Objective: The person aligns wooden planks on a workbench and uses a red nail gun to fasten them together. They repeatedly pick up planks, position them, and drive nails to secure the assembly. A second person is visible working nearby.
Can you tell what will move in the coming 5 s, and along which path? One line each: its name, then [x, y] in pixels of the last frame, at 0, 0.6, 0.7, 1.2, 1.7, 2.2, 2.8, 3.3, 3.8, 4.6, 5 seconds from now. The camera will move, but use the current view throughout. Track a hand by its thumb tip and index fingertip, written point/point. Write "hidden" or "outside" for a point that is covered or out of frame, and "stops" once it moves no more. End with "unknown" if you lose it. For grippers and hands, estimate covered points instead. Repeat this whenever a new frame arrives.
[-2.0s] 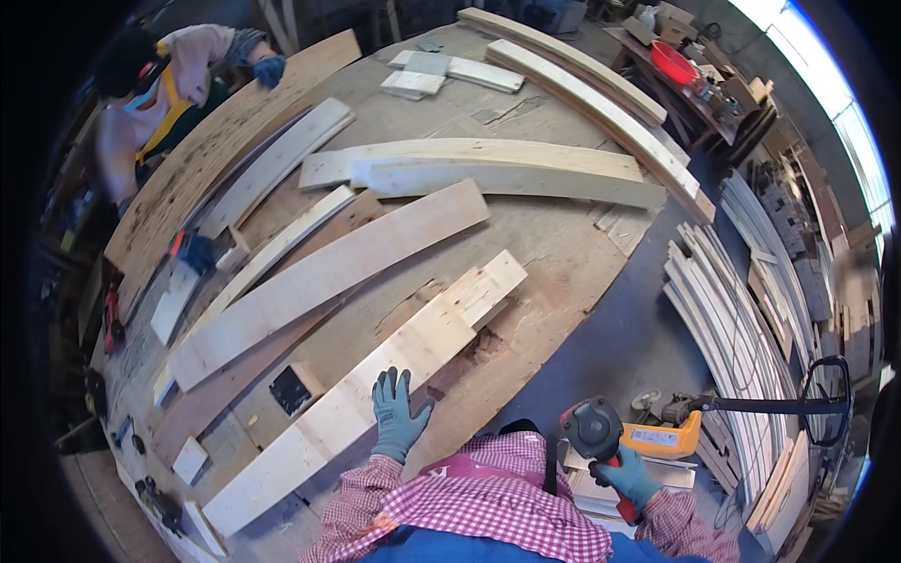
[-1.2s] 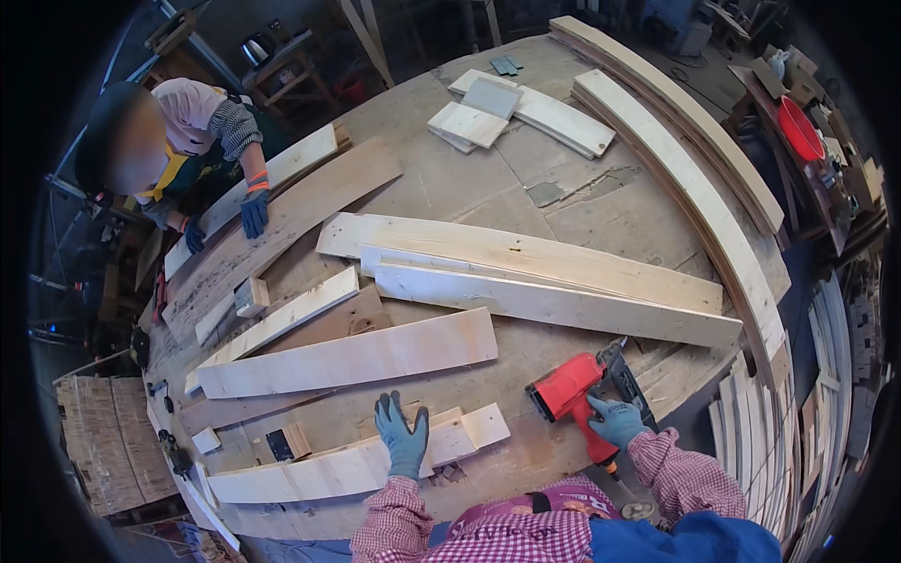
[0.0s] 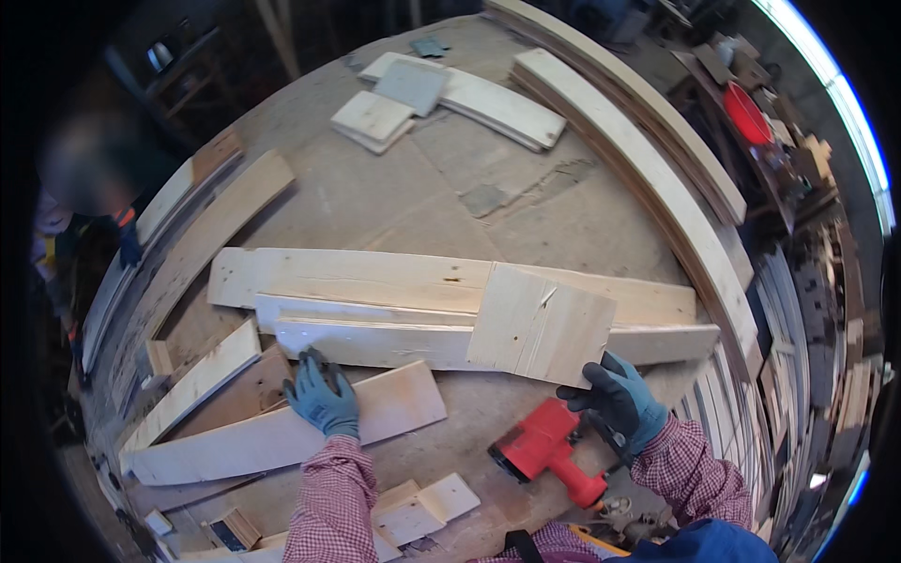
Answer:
red nail gun: [546, 445] [546, 445] [546, 445] [546, 445] [565, 445] [555, 446] [561, 446] [570, 444] [567, 444] [569, 448] [657, 458]
short plywood piece with a reddish stain: [542, 325] [756, 394] [752, 375] [742, 353] [740, 357] [745, 356] [750, 368] [740, 357] [739, 355] [755, 356] [755, 356]
left hand: [332, 370]/[308, 354] [487, 493]/[468, 473] [501, 498]/[474, 488] [498, 456]/[483, 452] [518, 454]/[491, 449] [510, 452]/[487, 449] [521, 453]/[483, 447] [525, 454]/[487, 447] [526, 455]/[484, 449] [517, 458]/[508, 455] [582, 467]/[590, 459]
right hand: [588, 367]/[573, 355] [755, 417]/[754, 414] [752, 397]/[752, 395] [744, 375]/[741, 371] [741, 378]/[738, 376] [748, 376]/[745, 376] [768, 374]/[758, 372] [754, 358]/[748, 364] [753, 358]/[745, 364] [761, 380]/[754, 379] [633, 493]/[633, 461]

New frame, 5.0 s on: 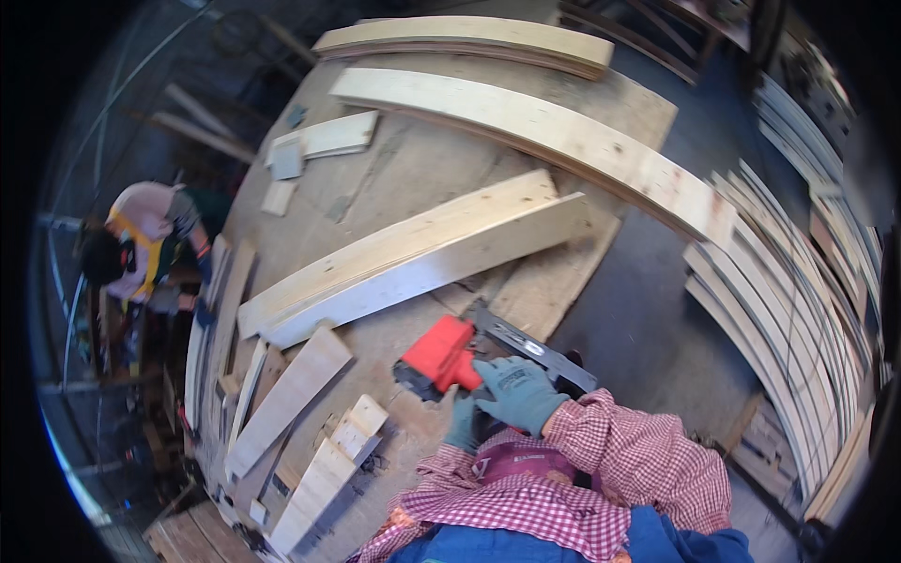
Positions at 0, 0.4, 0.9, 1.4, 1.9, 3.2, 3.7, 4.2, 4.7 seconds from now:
red nail gun: [448, 358] [530, 322] [590, 304] [754, 365] [746, 368] [749, 266] [763, 274] [762, 277] [772, 291]
left hand: [475, 383]/[495, 376] [555, 369]/[540, 337] [475, 311]/[467, 281] [668, 244]/[695, 185] [669, 242]/[700, 194] [667, 246]/[702, 193] unknown
right hand: [474, 401]/[481, 369] [518, 344]/[529, 323] [584, 333]/[582, 325] [745, 384]/[738, 378] [748, 371]/[738, 360] [741, 278]/[733, 281] [753, 289]/[747, 295] [755, 289]/[748, 295] [761, 313]/[755, 319]

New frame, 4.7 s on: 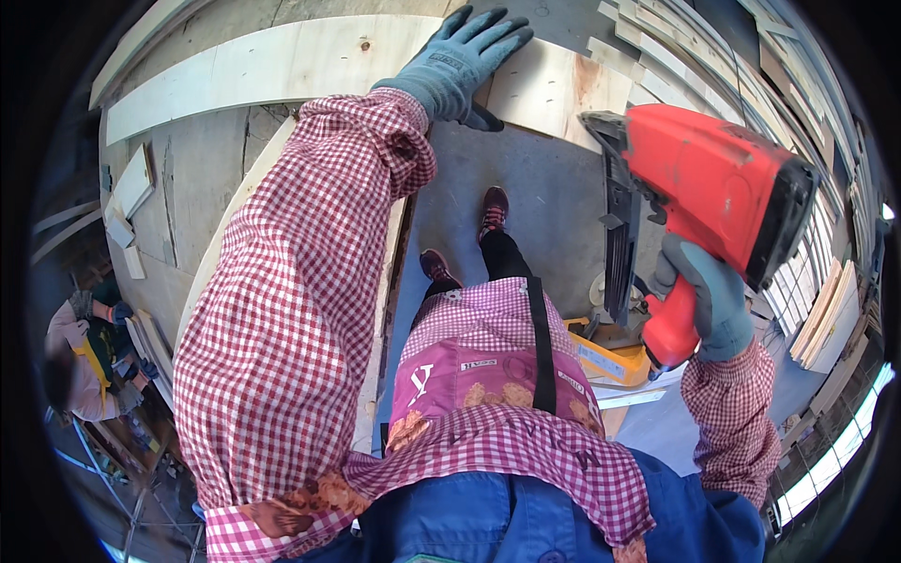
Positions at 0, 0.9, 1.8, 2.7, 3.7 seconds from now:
red nail gun: [701, 194] [534, 403] [350, 331] [288, 264] [289, 351]
left hand: [485, 118]/[509, 21] [326, 414]/[300, 408] outside [296, 490]/[288, 489] [306, 436]/[307, 432]
right hand: [675, 244]/[665, 252] [524, 430]/[531, 409] [402, 328]/[380, 304] [333, 226]/[348, 178] [162, 264]/[148, 238]

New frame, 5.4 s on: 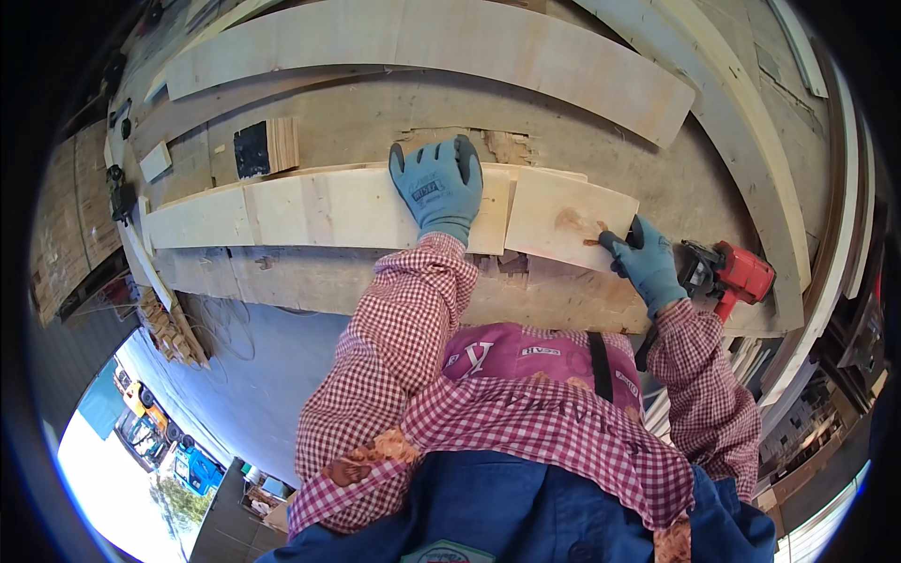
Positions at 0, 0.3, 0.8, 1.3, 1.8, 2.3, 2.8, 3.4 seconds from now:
left hand: [467, 150]/[457, 146] [470, 149]/[460, 145] [472, 150]/[461, 143] [473, 151]/[463, 148] [504, 180]/[493, 148] [518, 204]/[491, 166] [515, 186]/[490, 155] [503, 171]/[491, 144]
right hand: [603, 236]/[612, 230] [601, 228]/[614, 228] [601, 227]/[615, 226] [605, 230]/[613, 224] [601, 227]/[610, 227] [597, 227]/[623, 235] [601, 224]/[615, 224] [639, 234]/[648, 217]

